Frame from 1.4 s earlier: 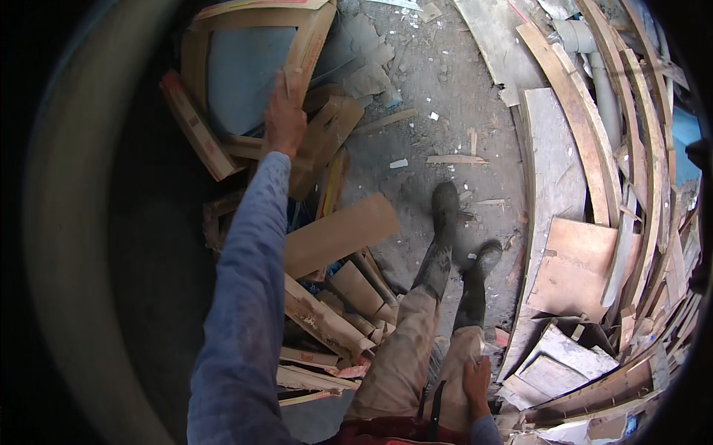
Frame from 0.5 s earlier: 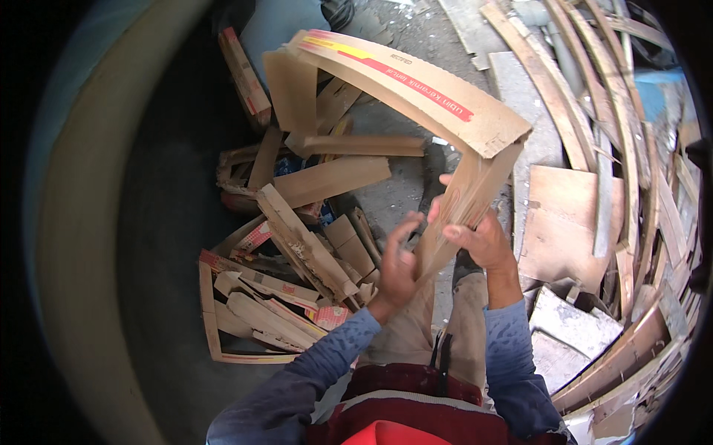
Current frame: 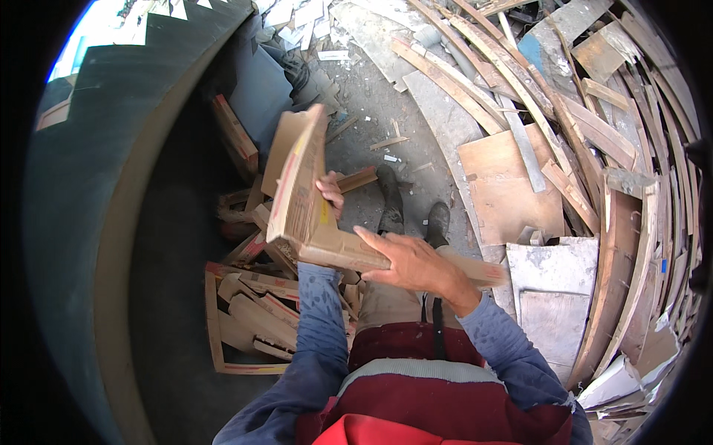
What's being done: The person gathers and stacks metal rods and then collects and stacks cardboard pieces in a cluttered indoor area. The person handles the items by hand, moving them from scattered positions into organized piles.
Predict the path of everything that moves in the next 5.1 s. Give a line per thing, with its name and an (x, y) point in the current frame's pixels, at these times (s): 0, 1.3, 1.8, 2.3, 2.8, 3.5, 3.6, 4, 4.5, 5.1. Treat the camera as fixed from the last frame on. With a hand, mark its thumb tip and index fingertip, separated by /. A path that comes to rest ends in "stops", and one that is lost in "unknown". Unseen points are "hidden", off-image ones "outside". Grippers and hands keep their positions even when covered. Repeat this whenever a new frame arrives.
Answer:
brown cardboard box frame with red print: (312, 217) (373, 333) (414, 344) (419, 365) (439, 427) (406, 425) (405, 426) (401, 439) (404, 444) outside
left hand: (294, 181)/(329, 171) (353, 347)/(350, 343) (406, 379)/(394, 365) (409, 390)/(396, 369) (389, 380)/(339, 367) (360, 377)/(315, 382) (362, 384)/(310, 390) (339, 411)/(312, 412) (353, 433)/(344, 420) outside/(355, 441)
right hand: (371, 278)/(363, 229) (370, 310)/(383, 282) (426, 340)/(433, 301) (423, 384)/(435, 346) (450, 441)/(464, 417) (431, 442)/(426, 420) (433, 444)/(429, 423) outside/(433, 435) outside/(436, 440) outside/(456, 428)

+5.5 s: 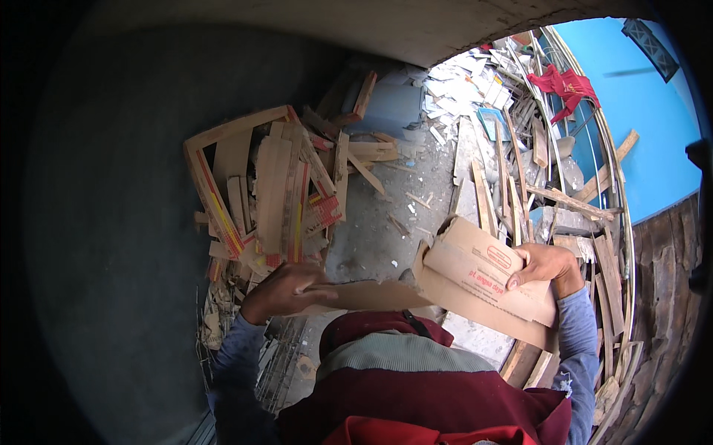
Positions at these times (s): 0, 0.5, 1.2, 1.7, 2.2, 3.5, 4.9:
brown cardboard box frame with red print: (474, 278) (456, 272) (496, 256) (413, 251) (249, 281) (269, 233) (354, 235)
left hand: (331, 305)/(329, 290) (392, 318)/(393, 321) (365, 280)/(367, 289) (309, 222)/(308, 243) (229, 211)/(257, 223) (226, 222)/(226, 210) (331, 225)/(335, 219)
right hand: (509, 290)/(499, 273) (505, 274)/(497, 249) (531, 265)/(521, 250) (448, 268)/(438, 241) (300, 297)/(299, 235) (376, 270)/(383, 258) (367, 228)/(391, 193)

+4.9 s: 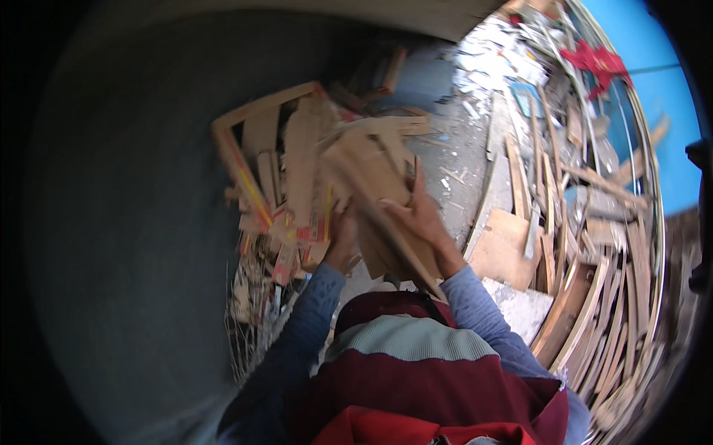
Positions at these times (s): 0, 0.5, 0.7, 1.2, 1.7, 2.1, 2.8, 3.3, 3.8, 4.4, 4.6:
brown cardboard box frame with red print: (377, 206) (392, 200) (383, 200) (380, 185) (335, 174) (266, 168) (305, 179) stops
torn folded cardboard strips: (396, 126) (396, 126) (396, 126) (396, 126) (396, 126) (396, 126) (396, 126) (396, 126) (373, 117) (369, 112) (359, 104)
left hand: (352, 195)/(358, 190) (393, 201)/(382, 185) (371, 204)/(367, 192) (366, 195)/(348, 180) (320, 171)/(304, 157) (249, 139)/(231, 131) unknown
right hand: (386, 197)/(410, 162) (407, 188)/(424, 174) (399, 190)/(412, 179) (383, 187)/(390, 171) (361, 197)/(378, 173) (340, 246)/(342, 235) (348, 178)/(358, 179) (333, 177)/(340, 176) (374, 145)/(389, 125) (375, 131)/(377, 110) (368, 123)/(369, 99)

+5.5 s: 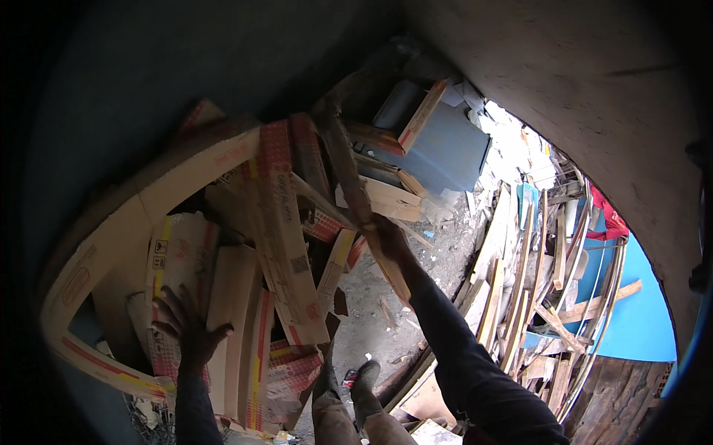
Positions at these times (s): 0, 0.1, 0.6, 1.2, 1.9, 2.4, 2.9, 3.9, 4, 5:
torn folded cardboard strips: (356, 195) (372, 204) (414, 286) (472, 379) (435, 376) (280, 327) (101, 244) (166, 359) (171, 355) (187, 301)
left hand: (233, 332)/(176, 289) (231, 331)/(176, 288) (214, 323)/(170, 283) (329, 393)/(319, 375) (403, 427)/(397, 414) outside outside (206, 435)/(137, 424) (208, 429)/(137, 425) (179, 295)/(157, 295)
right hand: (372, 225)/(371, 214) (401, 249)/(399, 235) (465, 374)/(464, 362) (466, 428)/(466, 419) outside (438, 423)/(436, 418) (383, 407)/(379, 402) (241, 438)/(239, 403) (238, 436)/(235, 402) (265, 378)/(281, 348)

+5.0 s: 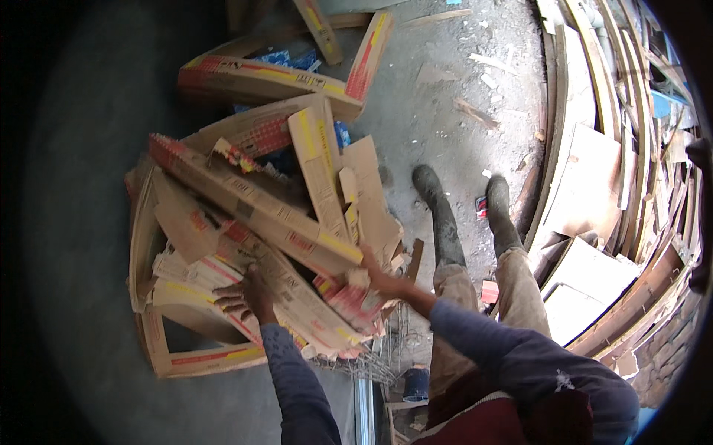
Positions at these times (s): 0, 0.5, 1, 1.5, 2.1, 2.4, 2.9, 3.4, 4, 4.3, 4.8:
cardboard box frame with red and yellow print: (284, 78) (293, 71) (464, 161) (517, 288) (622, 383) (630, 405) (607, 408) hidden hidden hidden hidden
left hand: (252, 266)/(248, 276) (252, 267)/(239, 278) (245, 264)/(230, 283) (249, 299)/(210, 304) (607, 363)/(584, 367) (618, 378)/(594, 395) outside/(566, 426) unknown
right hand: (350, 284)/(357, 242) (329, 86)/(342, 76) (529, 186)/(532, 207) (539, 310)/(532, 312) (623, 366)/(609, 352) (635, 379)/(624, 363) unknown

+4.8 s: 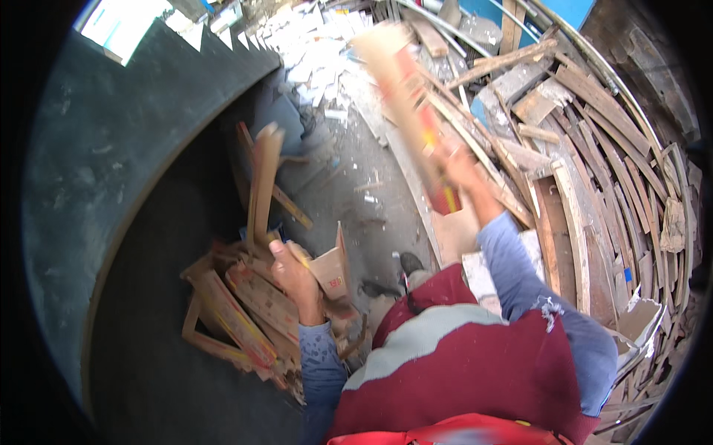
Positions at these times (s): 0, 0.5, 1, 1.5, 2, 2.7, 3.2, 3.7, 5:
cardboard box frame with red and yellow print: (410, 122) (316, 239) (316, 231) (287, 265) (287, 280) (347, 279) (295, 273) (301, 263) (307, 249)
left hand: (273, 240)/(301, 258) (228, 242)/(244, 224) (298, 246)/(301, 230) (233, 294)/(238, 275) (195, 314)/(202, 301) (166, 365)/(170, 362) (292, 284)/(287, 274) (284, 278)/(283, 265) (301, 265)/(295, 252)
right hand: (434, 145)/(438, 137) (362, 247)/(350, 246) (348, 237)/(345, 229) (362, 268)/(352, 253) (350, 300)/(351, 274) (376, 284)/(372, 275) (305, 283)/(296, 265) (294, 270)/(285, 250) (290, 239)/(291, 222)

